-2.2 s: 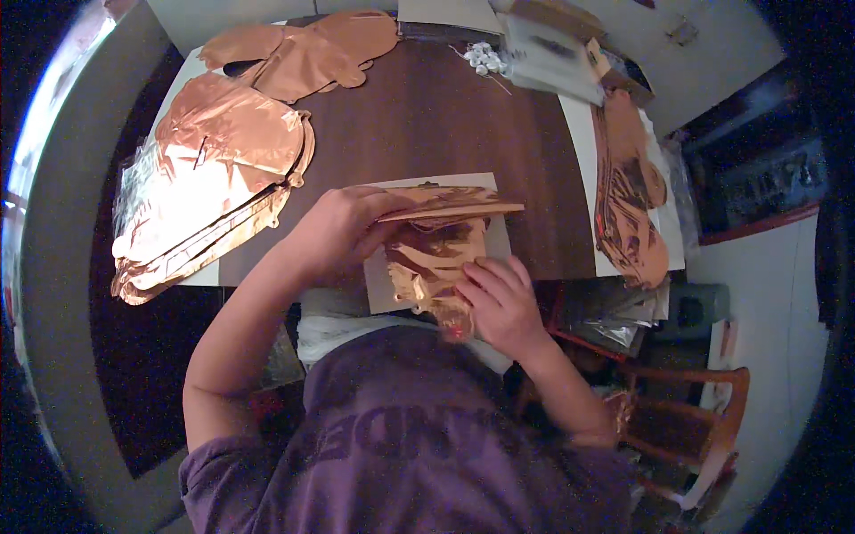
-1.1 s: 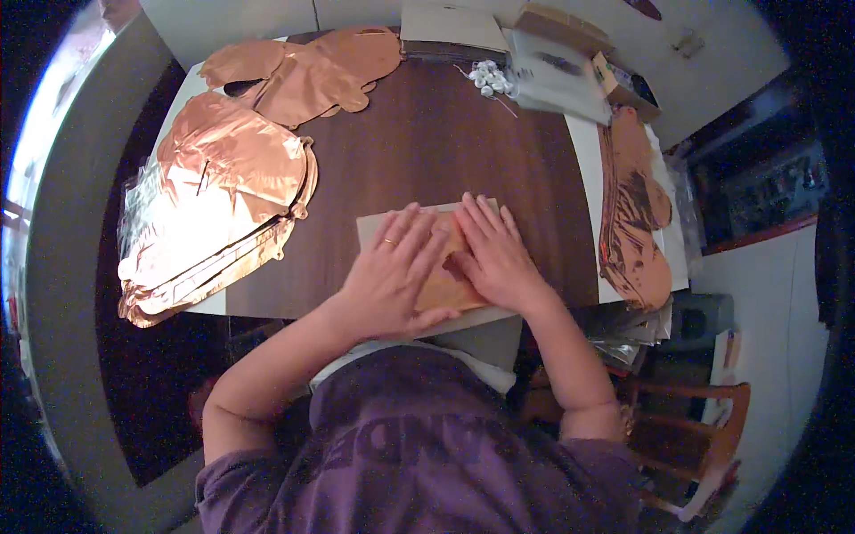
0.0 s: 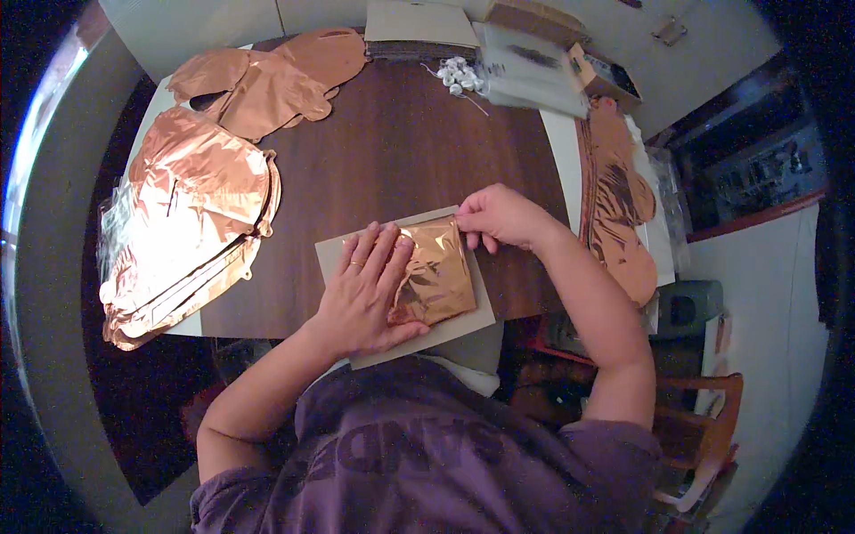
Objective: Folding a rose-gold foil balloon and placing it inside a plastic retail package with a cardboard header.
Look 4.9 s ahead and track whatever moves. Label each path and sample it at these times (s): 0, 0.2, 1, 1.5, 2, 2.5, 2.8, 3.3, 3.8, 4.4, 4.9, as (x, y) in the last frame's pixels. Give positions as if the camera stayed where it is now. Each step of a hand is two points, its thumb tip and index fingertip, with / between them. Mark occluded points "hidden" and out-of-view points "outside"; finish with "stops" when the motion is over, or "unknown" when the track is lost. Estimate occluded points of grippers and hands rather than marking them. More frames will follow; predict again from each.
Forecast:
cardboard backing card with hang slot: (406, 283) (407, 284) (410, 285) (405, 288) (413, 279) (420, 268) (419, 269) (419, 270) (417, 268) (414, 270) (411, 274)
right hand: (453, 224)/(455, 230) (457, 231)/(461, 241) (425, 281)/(434, 219) (429, 285)/(440, 222) (431, 278)/(446, 218) (437, 267)/(458, 208) (436, 266)/(459, 207) (437, 269)/(459, 209) (443, 267)/(462, 207) (440, 268)/(456, 207) (435, 269)/(451, 210)

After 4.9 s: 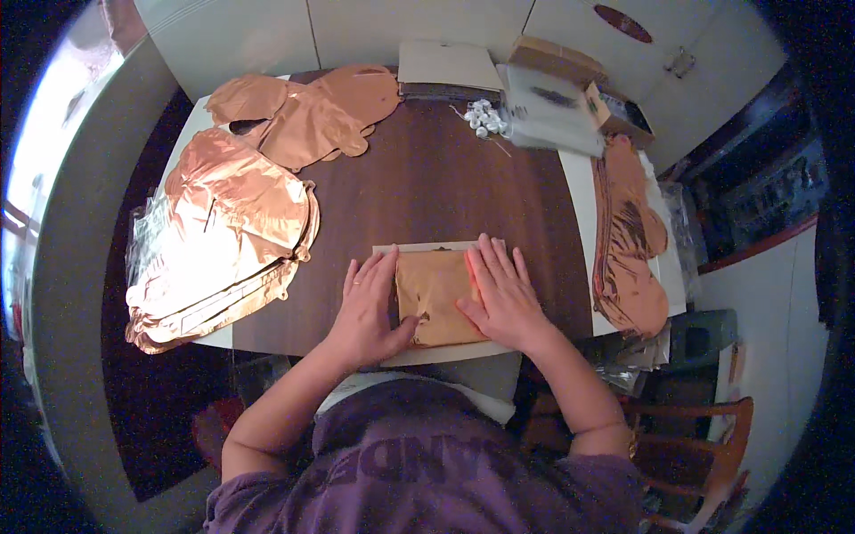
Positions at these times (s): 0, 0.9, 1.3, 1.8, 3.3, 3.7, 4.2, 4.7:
left hand: (409, 321)/(392, 249) (449, 321)/(432, 259) (450, 327)/(429, 264) (442, 331)/(420, 266) (452, 319)/(426, 251) (442, 324)/(418, 258) (439, 325)/(417, 258) (454, 326)/(430, 257)
right hand: (459, 300)/(476, 245) (459, 307)/(475, 253) (451, 299)/(469, 243) (443, 307)/(462, 252) (442, 304)/(465, 250) unknown

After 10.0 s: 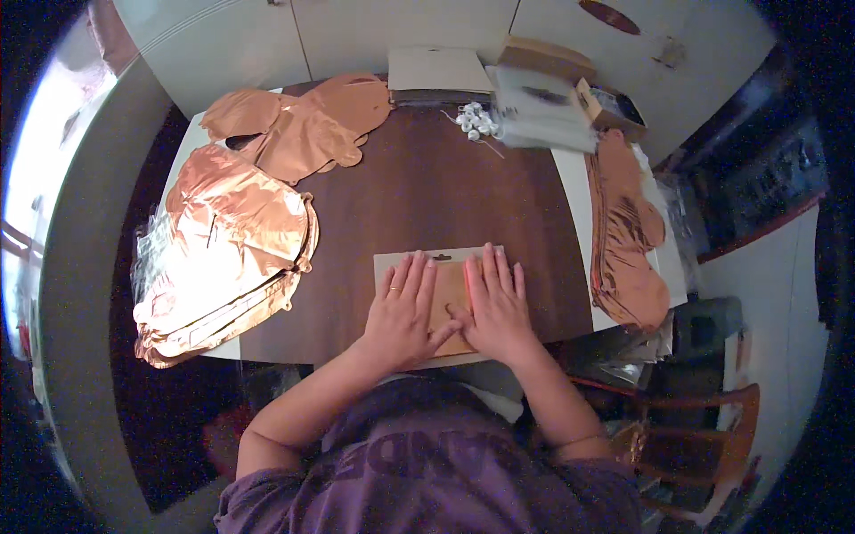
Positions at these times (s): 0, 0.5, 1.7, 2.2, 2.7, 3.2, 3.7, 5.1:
folded rose-gold foil balloon: (444, 308) (445, 308) (455, 340) (456, 340) (463, 334) (523, 322) (537, 315) (494, 357)
cardboard backing card with hang slot: (444, 307) (443, 306) (454, 338) (457, 337) (464, 332) (522, 319) (536, 311) (494, 357)
clear plastic retail bag: hidden hidden hidden hidden hidden (544, 111) (538, 113) (444, 263)
left hand: (456, 323)/(431, 262) (456, 326)/(428, 266) (436, 326)/(419, 274) (444, 298)/(427, 295) (453, 287)/(442, 282) (532, 121)/(526, 114) (523, 110)/(516, 107) (428, 291)/(423, 278)

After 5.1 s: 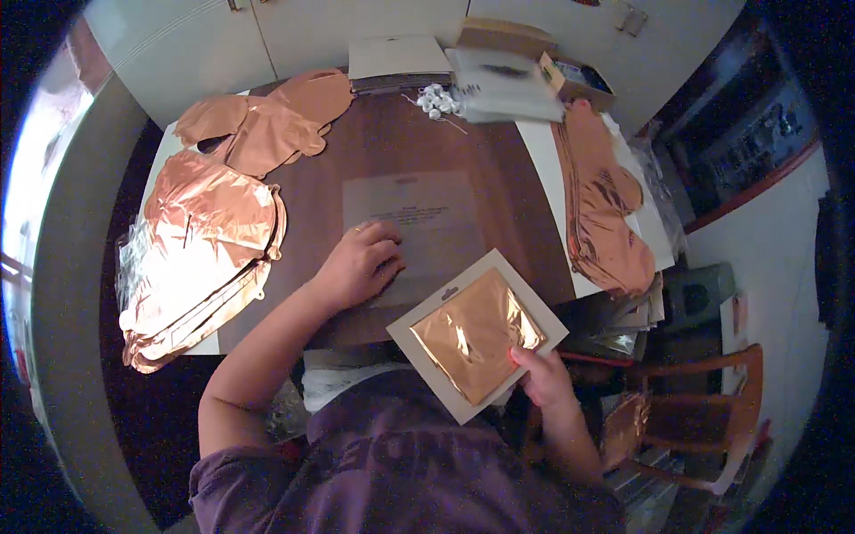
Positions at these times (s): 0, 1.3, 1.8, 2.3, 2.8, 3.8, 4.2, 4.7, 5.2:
folded rose-gold foil balloon: (477, 335) (446, 339) (442, 339) (455, 326) (453, 326) (437, 320) (412, 365) (411, 391) (416, 367)
cardboard backing card with hang slot: (477, 335) (444, 339) (442, 338) (455, 325) (455, 325) (440, 318) (411, 362) (408, 385) (410, 361)
clear plastic retail bag: (413, 240) (417, 241) (420, 244) (416, 243) (417, 238) (424, 241) (399, 292) (405, 340) (407, 345)
left hand: (400, 271)/(393, 257) (391, 286)/(399, 265) (400, 286)/(397, 279) (401, 291)/(393, 285) (402, 289)/(389, 285) (379, 276)/(346, 226) (365, 335)/(370, 321) (359, 359)/(365, 348) (359, 387)/(372, 376)
right hand: (514, 348)/(512, 329) (485, 347)/(480, 320) (484, 347)/(476, 322) (484, 345)/(486, 324) (482, 350)/(480, 342) (459, 353)/(451, 347) (469, 393)/(457, 373) (484, 352)/(468, 351) (484, 372)/(498, 351)

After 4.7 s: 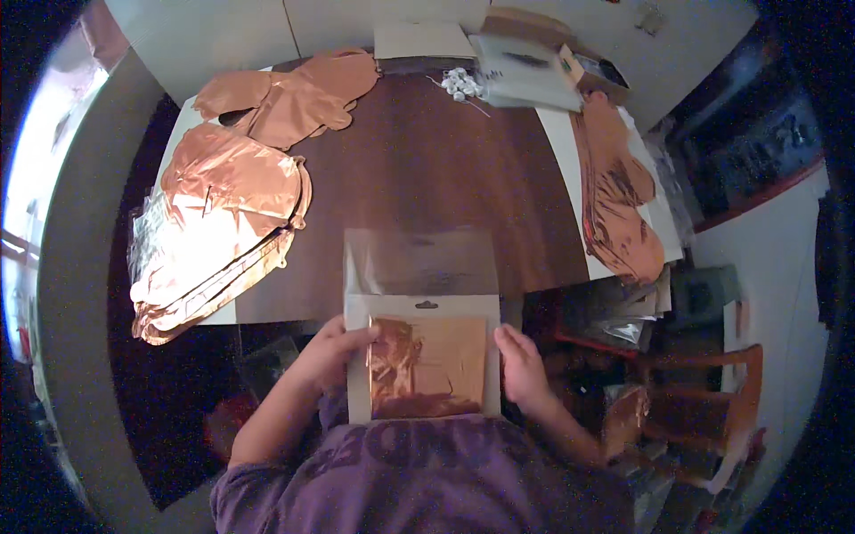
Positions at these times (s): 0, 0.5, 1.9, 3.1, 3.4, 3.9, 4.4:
folded rose-gold foil balloon: (426, 366) (433, 341) (424, 283) (427, 248) (430, 247) (435, 246) (435, 238)
cardboard backing card with hang slot: (423, 359) (427, 335) (421, 283) (424, 251) (426, 250) (431, 249) (431, 241)
clear plastic retail bag: (422, 314) (425, 318) (420, 270) (424, 253) (426, 253) (431, 252) (431, 244)
left hand: (377, 331)/(383, 321) (376, 359)/(388, 349) (425, 335)/(430, 322) (429, 321)/(441, 316) (429, 320)/(446, 316) (436, 377)/(432, 381) (410, 304)/(410, 282)
right hand: (498, 330)/(482, 328) (499, 348)/(513, 328) (450, 340)/(437, 318) (441, 324)/(445, 293) (444, 323)/(447, 303) (454, 316)/(464, 295) (457, 310)/(466, 286)

